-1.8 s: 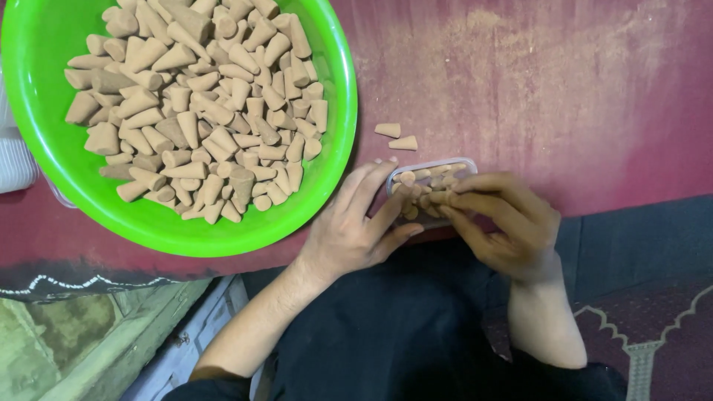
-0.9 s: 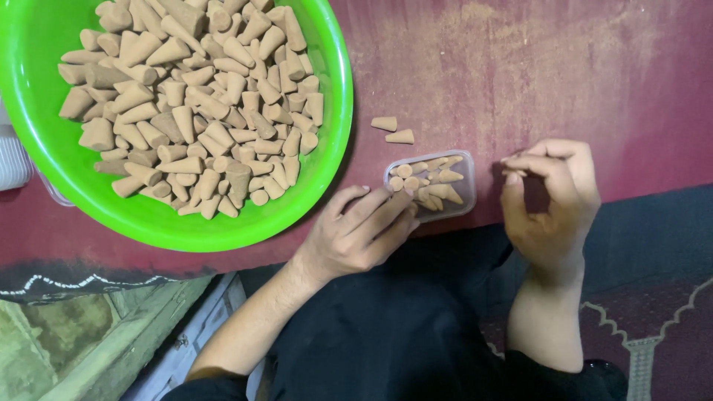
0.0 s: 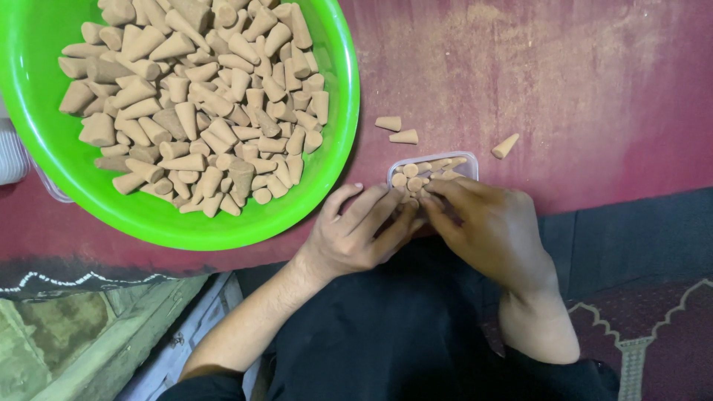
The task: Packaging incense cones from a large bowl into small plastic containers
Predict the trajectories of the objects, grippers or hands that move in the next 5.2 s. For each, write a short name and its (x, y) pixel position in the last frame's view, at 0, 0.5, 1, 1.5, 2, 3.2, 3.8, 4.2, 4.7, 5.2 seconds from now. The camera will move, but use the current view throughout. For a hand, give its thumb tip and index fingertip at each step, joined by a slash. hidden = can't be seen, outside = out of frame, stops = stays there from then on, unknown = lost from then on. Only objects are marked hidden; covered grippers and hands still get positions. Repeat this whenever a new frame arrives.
tan incense cone: hidden hidden (471, 205) (455, 204) (429, 195) hidden hidden hidden hidden hidden
right hand: (427, 199)/(427, 185) (430, 202)/(432, 192) (481, 208)/(487, 201) (456, 214)/(455, 208) (431, 192)/(450, 185) (476, 207)/(474, 196) (424, 216)/(420, 201) (430, 215)/(418, 198) (443, 211)/(438, 202) (500, 148)/(507, 140)

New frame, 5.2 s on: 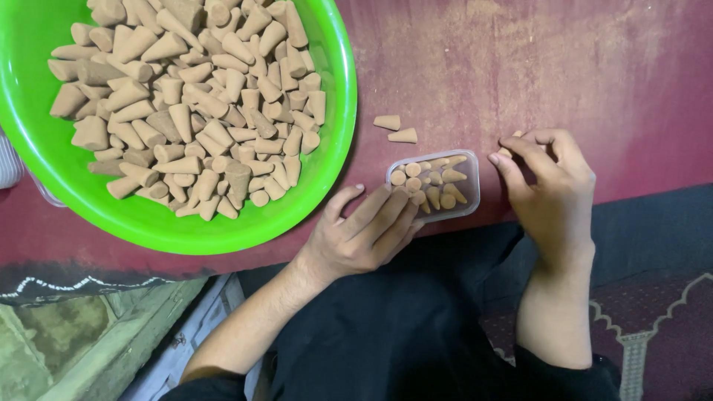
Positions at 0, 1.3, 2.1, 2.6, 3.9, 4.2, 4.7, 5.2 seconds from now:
tan incense cone: (507, 149) (425, 178) hidden hidden hidden hidden hidden hidden
tan incense cone: (403, 136) (403, 136) (399, 140) (420, 131) (432, 199) stops
right hand: (499, 147)/(506, 139) (443, 188)/(425, 183) (400, 142)/(410, 129) (417, 136)/(416, 123) (437, 215)/(431, 205) (435, 208)/(432, 202) (458, 201)/(430, 200) (455, 201)/(437, 206)

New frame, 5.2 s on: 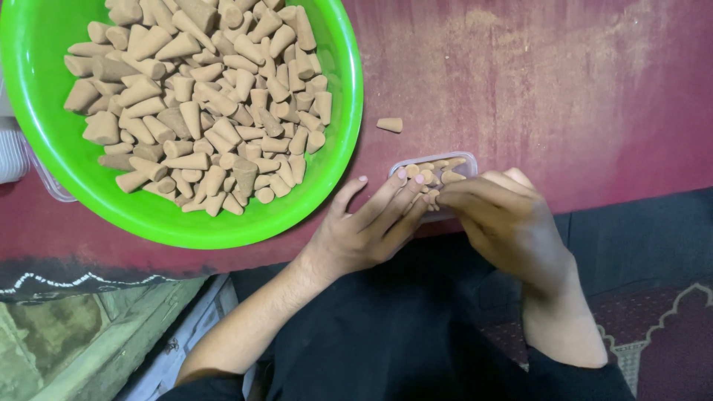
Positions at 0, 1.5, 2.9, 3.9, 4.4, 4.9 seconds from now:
tan incense cone: (390, 125) (448, 175) (441, 180) hidden hidden hidden
left hand: (420, 216)/(428, 196) (412, 213)/(424, 199) (408, 213)/(422, 200) (444, 238)/(447, 201) (266, 120)/(246, 92) (254, 60)/(255, 61)
right hand: (456, 198)/(439, 202) (464, 192)/(453, 184) (470, 191)/(447, 190) (450, 192)/(453, 185) (453, 191)/(457, 185) (479, 189)/(492, 186)

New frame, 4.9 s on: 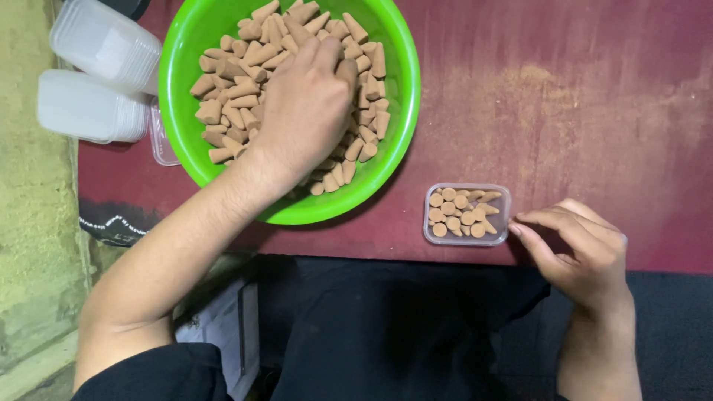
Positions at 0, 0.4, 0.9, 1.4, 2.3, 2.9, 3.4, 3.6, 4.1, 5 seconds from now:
tan incense cone: hidden (404, 118) (503, 208) (488, 195) (487, 197) (486, 202) (490, 204) (490, 204) (490, 204) hidden
left hand: (335, 79)/(336, 80) (388, 125)/(380, 115) (473, 211)/(484, 198) (428, 223)/(430, 207) (482, 240)/(481, 216) (475, 243)/(478, 214) (478, 244)/(482, 222) (473, 241)/(480, 225) (474, 253)/(478, 218) (316, 118)/(317, 87)
right hand: (510, 219)/(522, 217) (517, 222)/(535, 213) (512, 217)/(521, 211) (500, 203)/(494, 203) (498, 206)/(494, 207) (494, 215)/(491, 210) (500, 219)/(495, 217) (495, 228)/(488, 222) (489, 234)/(488, 231) (487, 236)/(484, 216)

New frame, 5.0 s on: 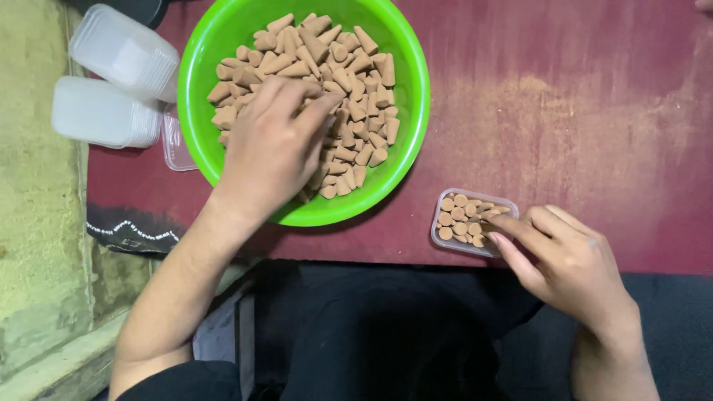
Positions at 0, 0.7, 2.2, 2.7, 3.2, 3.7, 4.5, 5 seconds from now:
small clear plastic container: (475, 223) (480, 222) (481, 214) (487, 214) (487, 214) (485, 212) (474, 221) (475, 222)
tan incense cone: hidden hidden hidden (474, 210) (519, 223) (496, 216) hidden hidden
left hand: (332, 123)/(334, 94) (321, 91)/(350, 75) (445, 203)/(454, 192) (470, 208)/(473, 199) (501, 206)/(505, 201) (458, 201)/(461, 196) (389, 197)/(381, 185) (326, 136)/(325, 118)
right hand: (495, 236)/(492, 217) (513, 240)/(514, 230) (496, 215)/(492, 212) (500, 219)/(500, 204) (519, 228)/(534, 221) (493, 220)/(493, 218) (487, 224)/(488, 217) (475, 226)/(479, 213)

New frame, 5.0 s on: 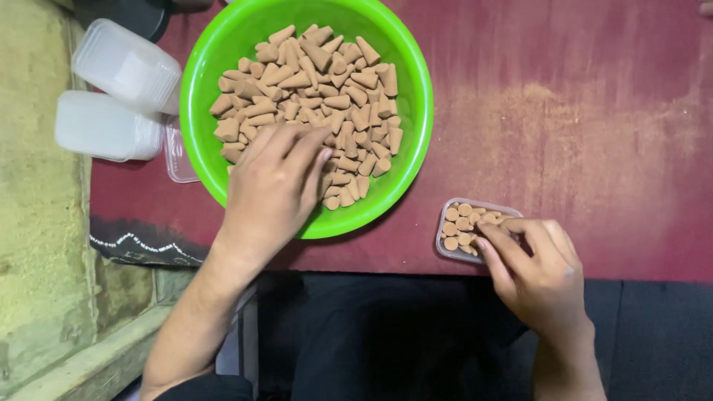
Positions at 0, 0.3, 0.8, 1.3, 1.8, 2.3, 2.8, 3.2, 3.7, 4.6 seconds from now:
tan incense cone: hidden hidden hidden hidden hidden hidden (513, 232) (499, 216) (481, 208) (498, 216)
left hand: (327, 149)/(326, 131) (315, 110)/(328, 78) (292, 103)/(317, 78) (335, 45)/(331, 41) (327, 44)/(319, 40) (408, 104)/(399, 103) (515, 240)/(522, 230) (454, 212)/(465, 196) (454, 216)/(460, 206) (470, 230)/(470, 222)
right hand: (479, 236)/(483, 224) (498, 243)/(503, 228) (511, 243)/(513, 232) (505, 252)/(506, 236) (510, 254)/(509, 243) (516, 249)/(519, 240) (505, 242)/(528, 237) (501, 221)/(510, 217) (489, 216)/(482, 214) (502, 229)/(503, 219)

